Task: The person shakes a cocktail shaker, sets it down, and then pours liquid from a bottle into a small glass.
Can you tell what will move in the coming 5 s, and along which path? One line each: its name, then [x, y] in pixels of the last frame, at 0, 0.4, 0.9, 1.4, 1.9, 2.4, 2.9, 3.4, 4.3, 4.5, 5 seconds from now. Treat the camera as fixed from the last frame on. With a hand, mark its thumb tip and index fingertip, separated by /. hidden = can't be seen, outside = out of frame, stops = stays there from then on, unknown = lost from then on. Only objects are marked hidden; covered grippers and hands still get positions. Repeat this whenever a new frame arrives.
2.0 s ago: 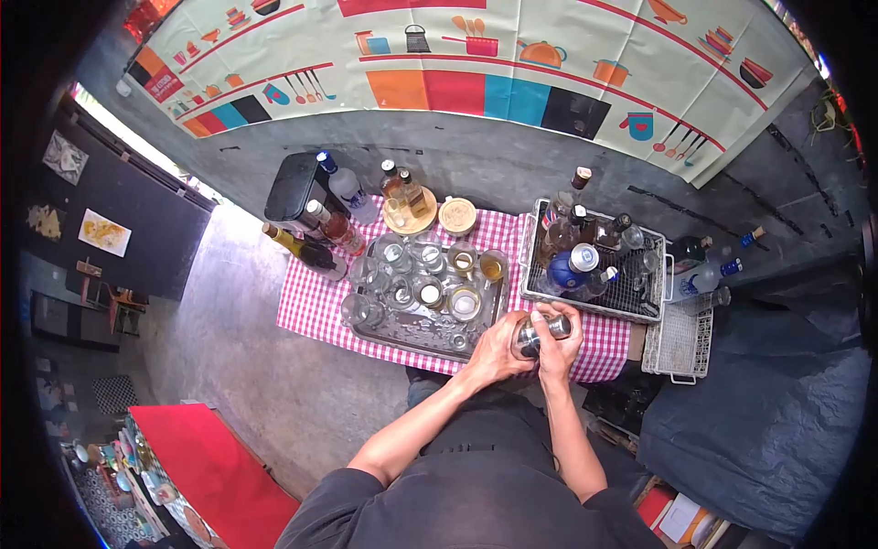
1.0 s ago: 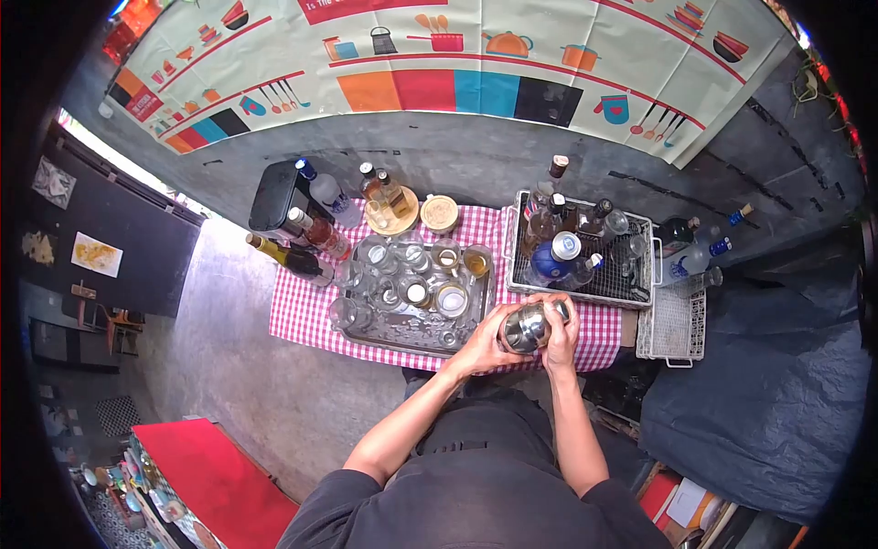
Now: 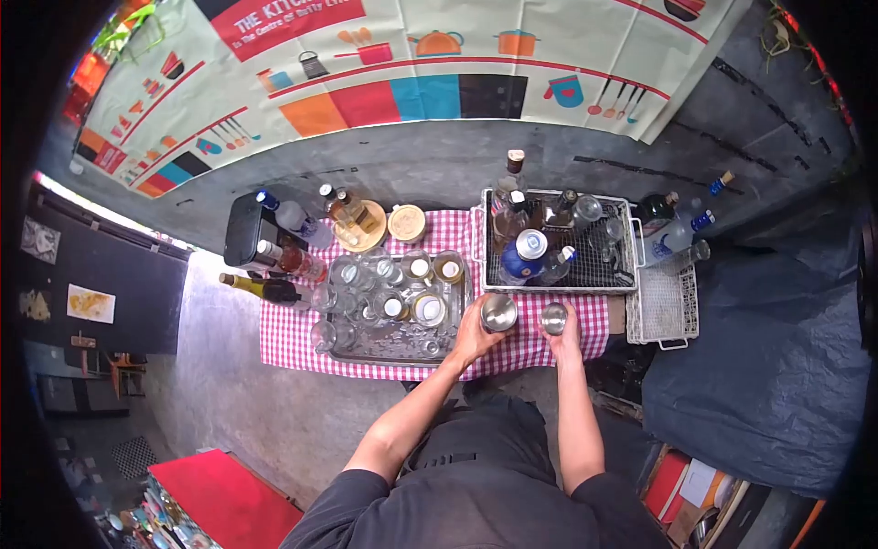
blue-topped liquor bottle: [521, 261] [521, 261] [521, 261] [521, 261] [521, 261] [523, 260] [522, 264] [515, 265] [511, 254] [505, 250] [494, 313]
silver bottle cap: [531, 244] [531, 244] [531, 244] [531, 244] [531, 244] [529, 244] [526, 251] [515, 255] [505, 238] [495, 230] [483, 289]
left hand: [507, 333]/[490, 294] [507, 331]/[489, 294] [508, 326]/[487, 292] [508, 333]/[477, 292] [513, 302]/[484, 259] [534, 286]/[510, 237] [530, 279]/[510, 238] [524, 283]/[511, 241] [524, 278]/[509, 231] [526, 276]/[508, 227] [506, 353]/[494, 280]
right hand: [568, 301]/[553, 305] [568, 291]/[576, 308] [563, 301]/[571, 310] [566, 308]/[572, 315] [572, 319]/[577, 323] [585, 347]/[587, 351] [581, 346]/[582, 350] [580, 347]/[581, 352] [580, 347]/[582, 347] [573, 341]/[583, 333] [483, 347]/[516, 291]

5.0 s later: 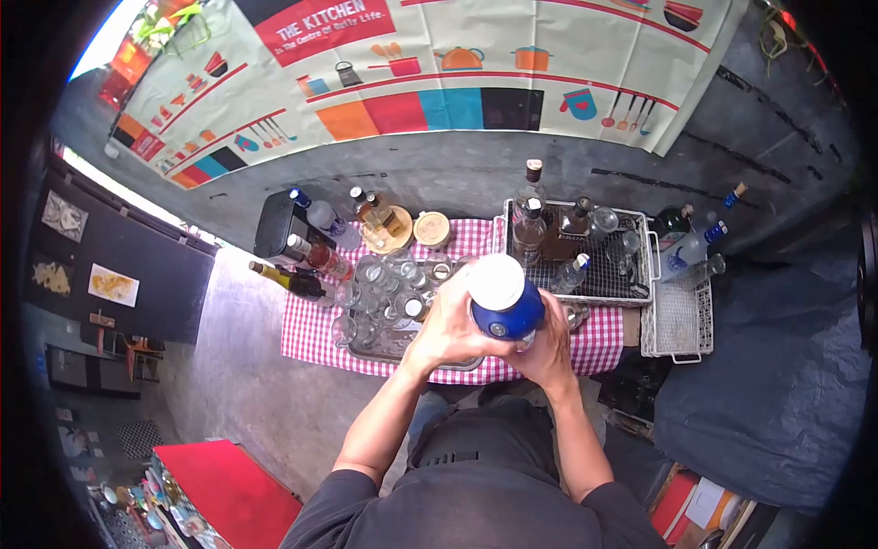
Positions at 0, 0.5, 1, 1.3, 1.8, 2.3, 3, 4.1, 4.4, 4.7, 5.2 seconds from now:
blue-topped liquor bottle: [506, 309] [439, 361] [372, 385] [374, 387] [375, 397] [389, 399] [402, 391] [397, 378] [389, 379] [381, 382] [369, 385]
silver bottle cap: [495, 281] [436, 340] [368, 379] [371, 378] [356, 399] [372, 409] [411, 393] [544, 324] stops
left hand: [514, 344]/[506, 274] [452, 409]/[445, 330] [391, 406]/[374, 358] [388, 405]/[372, 366] [382, 422]/[382, 381] [395, 422]/[395, 379] [409, 415]/[407, 371] [417, 393]/[397, 358] [409, 395]/[390, 360] [398, 397]/[378, 362] [382, 404]/[368, 365]
right hand: [494, 341]/[527, 287] [434, 392]/[443, 336] [418, 385]/[417, 363] [350, 382]/[373, 357] [342, 401]/[361, 379] [362, 419]/[370, 376] [412, 408]/[403, 375] [538, 331]/[549, 316] [536, 349]/[552, 342] [458, 373]/[472, 350] [441, 358]/[453, 338]

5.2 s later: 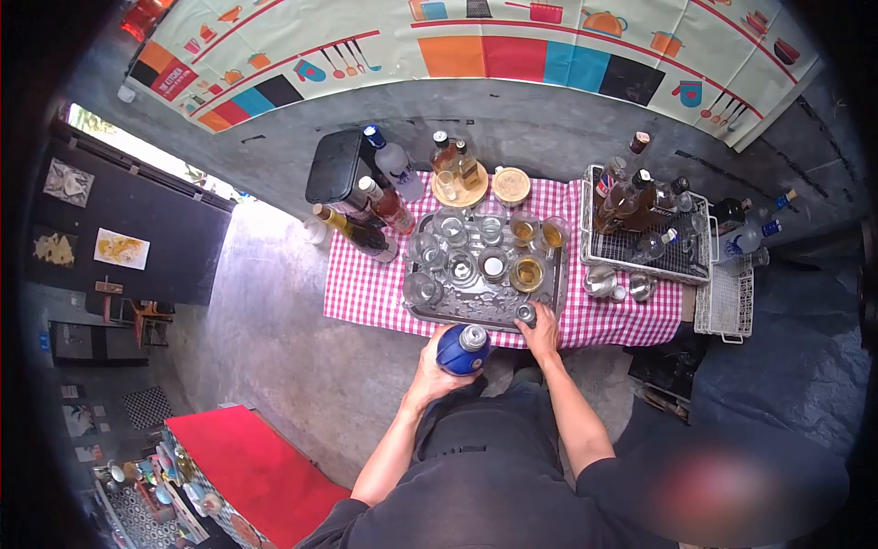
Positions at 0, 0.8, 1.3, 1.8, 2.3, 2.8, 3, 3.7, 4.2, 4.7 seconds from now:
blue-topped liquor bottle: [462, 351] [475, 335] [481, 330] [483, 328] [481, 328] [478, 327] [478, 327] [476, 327] [479, 328] [475, 335]
small clear shot glass: [525, 313] [542, 313] stops
left hand: [481, 372]/[464, 329] [480, 365]/[482, 316] [479, 363]/[486, 313] [478, 362]/[487, 318] [473, 361]/[479, 324] [469, 360]/[472, 325] [470, 360]/[473, 325] [465, 358]/[472, 322] [475, 359]/[482, 315] [490, 361]/[480, 314]
right hand: [517, 321]/[532, 300] [528, 324]/[542, 292] [532, 320]/[542, 286] [535, 320]/[544, 287] [532, 322]/[543, 289] [530, 321]/[540, 288] [530, 320]/[539, 289] [530, 321]/[539, 289] [529, 319]/[541, 288] [524, 323]/[538, 297]

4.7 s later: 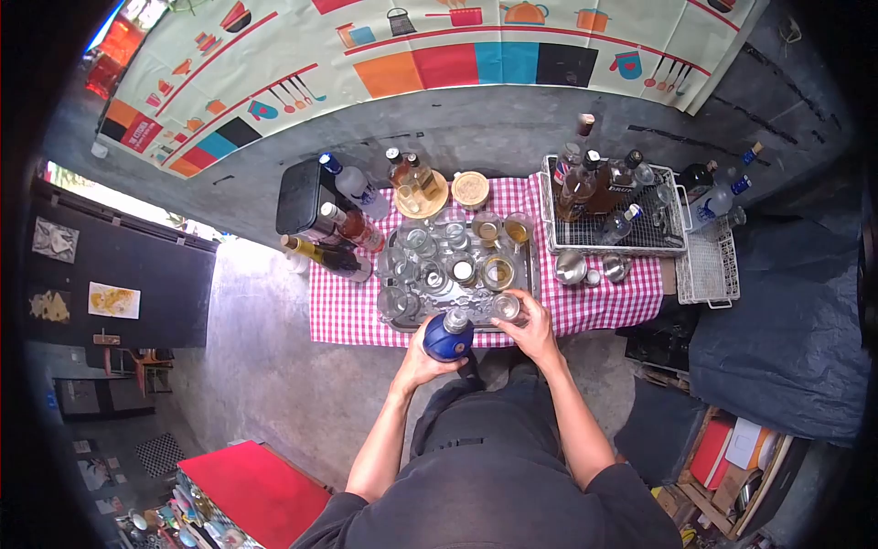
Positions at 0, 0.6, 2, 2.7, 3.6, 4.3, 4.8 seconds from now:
blue-topped liquor bottle: [447, 339] [421, 360] [460, 341] [461, 329] [466, 325] [460, 328] [459, 330]
small clear shot glass: [508, 307] [489, 316] [491, 307] stops
left hand: [465, 362]/[450, 318] [445, 378]/[420, 340] [481, 361]/[463, 318] [486, 348]/[461, 307] [490, 346]/[466, 306] [487, 348]/[460, 306] [486, 351]/[460, 310]
right hand: [494, 321]/[504, 293] [481, 323]/[493, 302] [588, 289]/[603, 267] [587, 284]/[598, 265] [591, 283]/[607, 266] [589, 283]/[600, 266] [588, 285]/[599, 267]

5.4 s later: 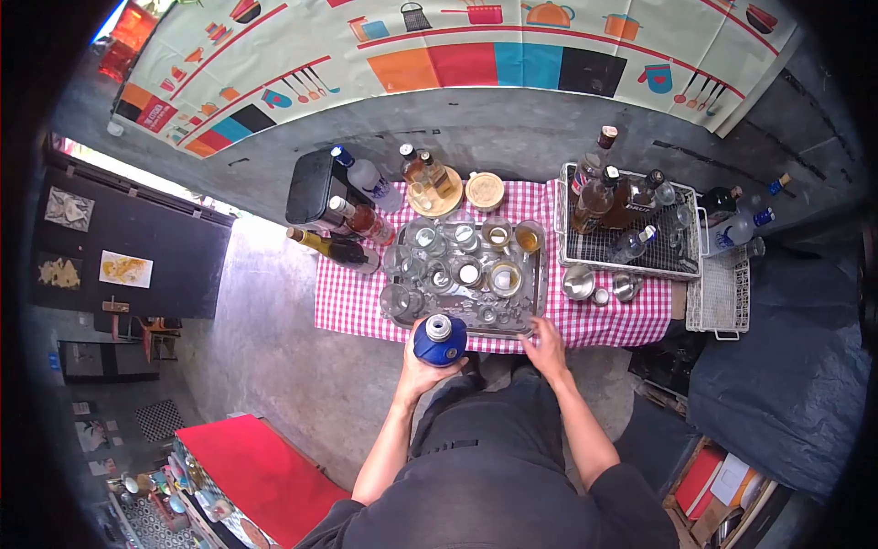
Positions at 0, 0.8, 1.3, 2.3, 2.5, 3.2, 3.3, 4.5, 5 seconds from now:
blue-topped liquor bottle: [439, 342] [426, 347] [445, 337] [456, 335] [457, 336] [456, 337] [456, 338] [463, 336] [460, 344]
small clear shot glass: [488, 316] [494, 317] [570, 323] [595, 290] [596, 287] [593, 285] [592, 286] [578, 313] [519, 323]
left hand: [465, 362]/[441, 322] [448, 365]/[435, 334] [468, 360]/[452, 323] [481, 359]/[459, 317] [481, 359]/[459, 316] [481, 360]/[458, 317] [481, 360]/[459, 317] [481, 361]/[464, 316] [467, 371]/[460, 328]
right hand: [523, 335]/[534, 317] [487, 325]/[498, 305] [551, 326]/[568, 309] [587, 302]/[602, 280] [587, 301]/[601, 277] [591, 298]/[598, 270] [590, 299]/[597, 270] [555, 319]/[572, 295] [508, 333]/[515, 302]

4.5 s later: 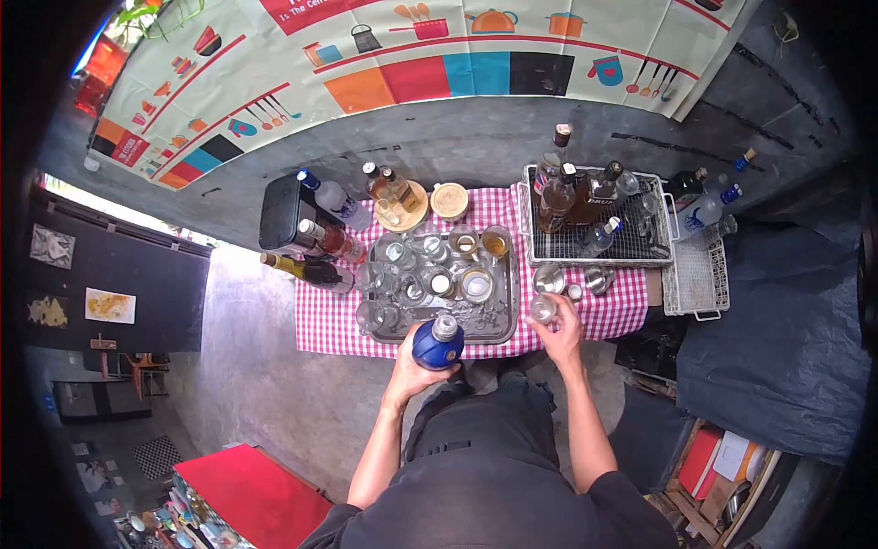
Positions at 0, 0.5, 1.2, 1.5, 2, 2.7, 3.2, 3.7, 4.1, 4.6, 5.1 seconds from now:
blue-topped liquor bottle: [438, 344] [435, 352] [426, 356] [424, 358] [423, 357] [424, 354] [426, 355] [427, 353] [439, 352] [438, 349] [428, 352]
small clear shot glass: [545, 310] [488, 323] [475, 328] [473, 329] [473, 328] [473, 328] [475, 327] [476, 327] [483, 324] [550, 303] [565, 286]
left hand: [457, 367]/[436, 325] [445, 378]/[433, 337] [429, 383]/[422, 343] [423, 386]/[418, 346] [421, 387]/[419, 345] [420, 384]/[419, 342] [424, 383]/[419, 349] [425, 383]/[420, 349] [446, 379]/[440, 336] [457, 370]/[439, 329] [449, 371]/[428, 334]
right hand: [527, 319]/[542, 294] [481, 337]/[485, 307] [473, 342]/[472, 311] [472, 341]/[472, 311] [471, 340]/[471, 311] [472, 342]/[472, 313] [472, 341]/[473, 311] [473, 341]/[473, 312] [475, 338]/[480, 308] [538, 311]/[552, 289] [563, 298]/[574, 272]

